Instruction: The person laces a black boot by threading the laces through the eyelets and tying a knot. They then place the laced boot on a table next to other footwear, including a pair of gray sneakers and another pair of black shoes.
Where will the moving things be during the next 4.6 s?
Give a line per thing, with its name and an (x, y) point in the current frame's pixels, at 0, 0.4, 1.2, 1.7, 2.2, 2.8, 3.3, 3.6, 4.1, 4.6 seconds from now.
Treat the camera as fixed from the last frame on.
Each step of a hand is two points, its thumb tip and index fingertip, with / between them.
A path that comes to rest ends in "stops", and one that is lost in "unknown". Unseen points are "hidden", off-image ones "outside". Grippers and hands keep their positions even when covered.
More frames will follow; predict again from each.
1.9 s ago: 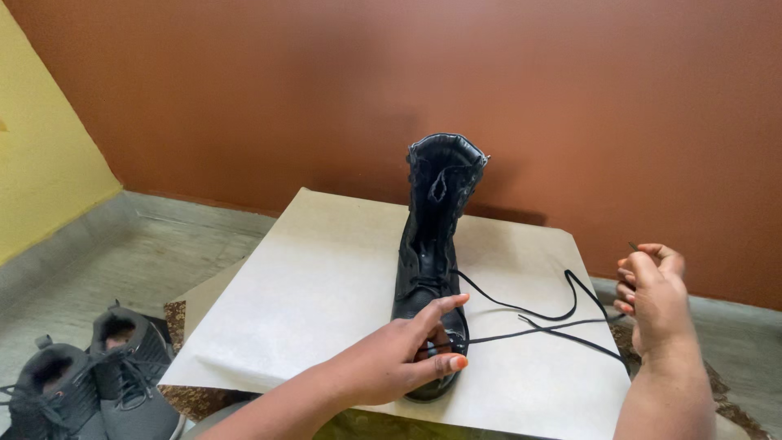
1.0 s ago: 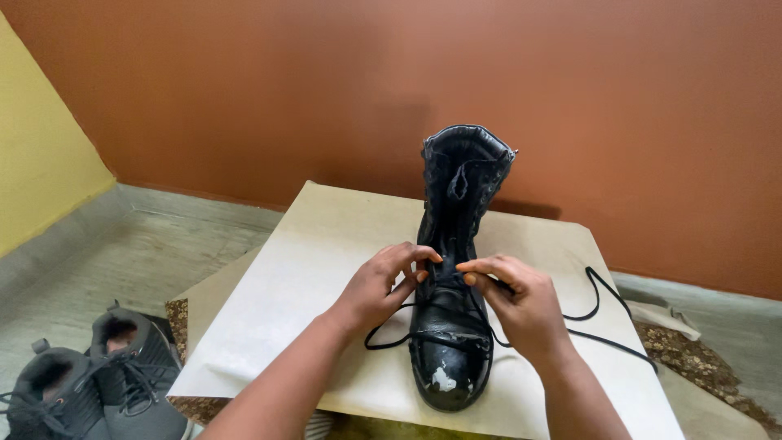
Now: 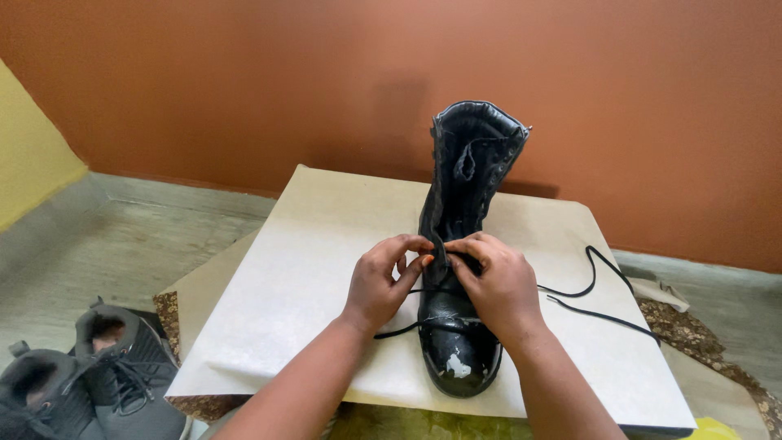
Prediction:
black leather boot: (461, 248) (458, 256) (466, 264) stops
black shoelace: (440, 293) (444, 294) (461, 254) (474, 262) (442, 262) (458, 275) (458, 277) (451, 273) (454, 271) (471, 275)
left hand: (431, 258)/(428, 244) (412, 258)/(409, 250) (122, 257)/(102, 258) (436, 268)/(423, 264) (261, 217)/(262, 226) (403, 262)/(398, 252) (381, 255)/(373, 256) (379, 272)/(372, 270) (360, 279)/(345, 277) (319, 204)/(319, 156)
right hand: (451, 261)/(447, 248) (460, 272)/(455, 241) (611, 246)/(603, 219) (617, 259)/(596, 239) (544, 258)/(532, 239) (489, 280)/(487, 265) (518, 266)/(518, 269) (519, 284)/(519, 273) (574, 278)/(570, 266) (540, 284)/(533, 263)

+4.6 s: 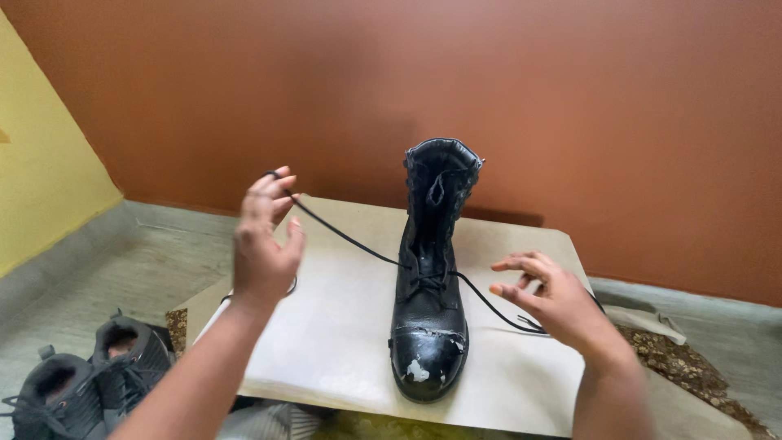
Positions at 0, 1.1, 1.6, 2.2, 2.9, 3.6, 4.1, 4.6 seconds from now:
black shoelace: (424, 276) (418, 311) (466, 305) (424, 278) (442, 277) (432, 275) (436, 270) (443, 274)
left hand: (296, 215)/(296, 176) (246, 212)/(260, 202) (447, 331)/(435, 331) (352, 264)/(351, 252) (437, 281)/(438, 275) (427, 275)/(425, 264) (424, 264)/(423, 261) (429, 260)/(427, 260)
right hand: (494, 288)/(493, 272) (455, 392)/(457, 382) (506, 257)/(475, 242) (490, 283)/(475, 267) (453, 277)/(449, 269) (438, 274)/(437, 273) (442, 264)/(452, 248) (457, 261)/(472, 249)

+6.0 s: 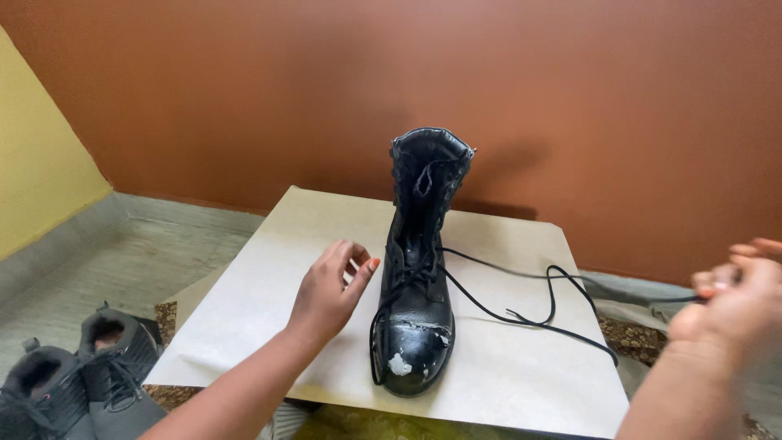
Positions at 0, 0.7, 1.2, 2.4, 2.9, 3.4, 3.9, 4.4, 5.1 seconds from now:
black shoelace: hidden (421, 264) (441, 254) (477, 275) (486, 274) (456, 279) (460, 308) (465, 287) (414, 246)
left hand: (380, 266)/(368, 267) (367, 297)/(364, 282) (408, 259)/(415, 232) (409, 278)/(383, 229) (412, 277)/(391, 231) (404, 274)/(391, 237) (455, 321)/(461, 274) (379, 255)/(378, 241) (301, 239)/(321, 259)

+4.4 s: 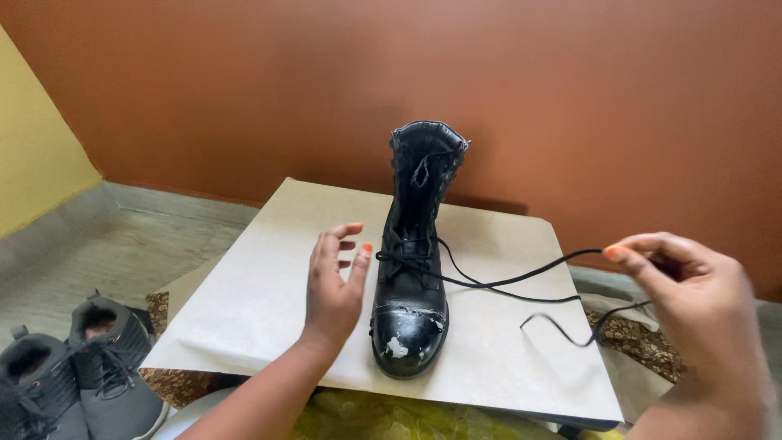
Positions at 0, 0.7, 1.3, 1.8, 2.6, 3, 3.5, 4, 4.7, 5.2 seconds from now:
black leather boot: (412, 251) (412, 251) (412, 251) (405, 245) (403, 237) (401, 238) (394, 241) stops
black shoelace: (458, 281) (408, 240) (425, 291) (448, 323) (446, 323) (405, 273) (396, 260) (390, 256) (405, 234) (400, 240)
left hand: (374, 249)/(372, 235) (296, 232)/(315, 253) (375, 299)/(375, 304) (384, 229)/(398, 218) (366, 237)/(387, 217) (365, 241)/(385, 218) (364, 244)/(380, 220) (375, 238)/(372, 221) (276, 219)/(277, 217) (363, 234)/(361, 229)
right hand: (615, 261)/(610, 255) (601, 265)/(581, 255) (754, 251)/(730, 254) (578, 217)/(568, 222) (492, 247)/(491, 241) (420, 237)/(418, 228) (404, 230)/(400, 226) (400, 236)/(397, 230) (590, 195)/(605, 167) (562, 237)/(563, 221)

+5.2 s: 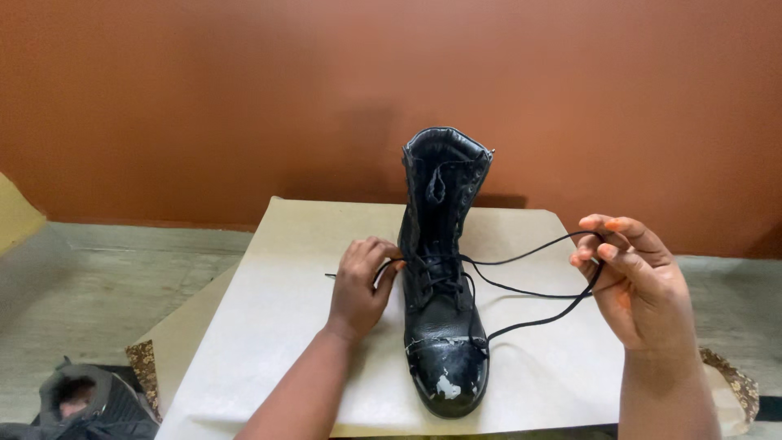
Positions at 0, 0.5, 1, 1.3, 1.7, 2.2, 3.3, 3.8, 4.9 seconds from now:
black shoelace: (440, 265) (429, 265) (435, 265) (437, 263) (438, 273) (416, 262) (434, 267) (432, 262) (485, 307)
left hand: (393, 261)/(391, 255) (344, 242)/(338, 229) (333, 241)/(333, 244) (298, 237)/(293, 231) (394, 261)/(389, 256) (289, 242)/(294, 247) (340, 239)/(336, 243) (345, 254)/(347, 253) (476, 357)/(486, 348)
right hand: (612, 250)/(616, 235) (569, 258)/(556, 239) (543, 269)/(530, 251) (558, 267)/(542, 248) (528, 282)/(514, 265) (483, 305)/(464, 295) (497, 272)/(498, 268) (573, 268)/(573, 264) (638, 237)/(602, 257)

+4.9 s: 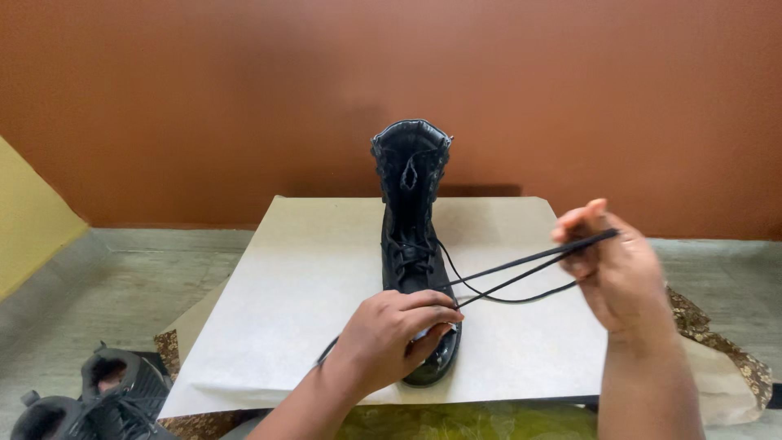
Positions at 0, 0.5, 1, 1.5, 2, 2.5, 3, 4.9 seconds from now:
black shoelace: (458, 284) (425, 268) (429, 287) (452, 279) (419, 290) (421, 278) (435, 280) (446, 248)
left hand: (447, 330)/(457, 322) (323, 288)/(326, 273) (362, 269)/(364, 261) (448, 283)/(445, 275) (409, 271)/(405, 265) (404, 237)/(399, 235) (423, 222)/(426, 221) (378, 295)/(370, 273)
right hand: (609, 210)/(576, 232) outside/(744, 240) (486, 246)/(481, 285) (420, 296)/(409, 293) (431, 264)/(425, 259) (429, 227)/(432, 217) (451, 224)/(448, 216) outside

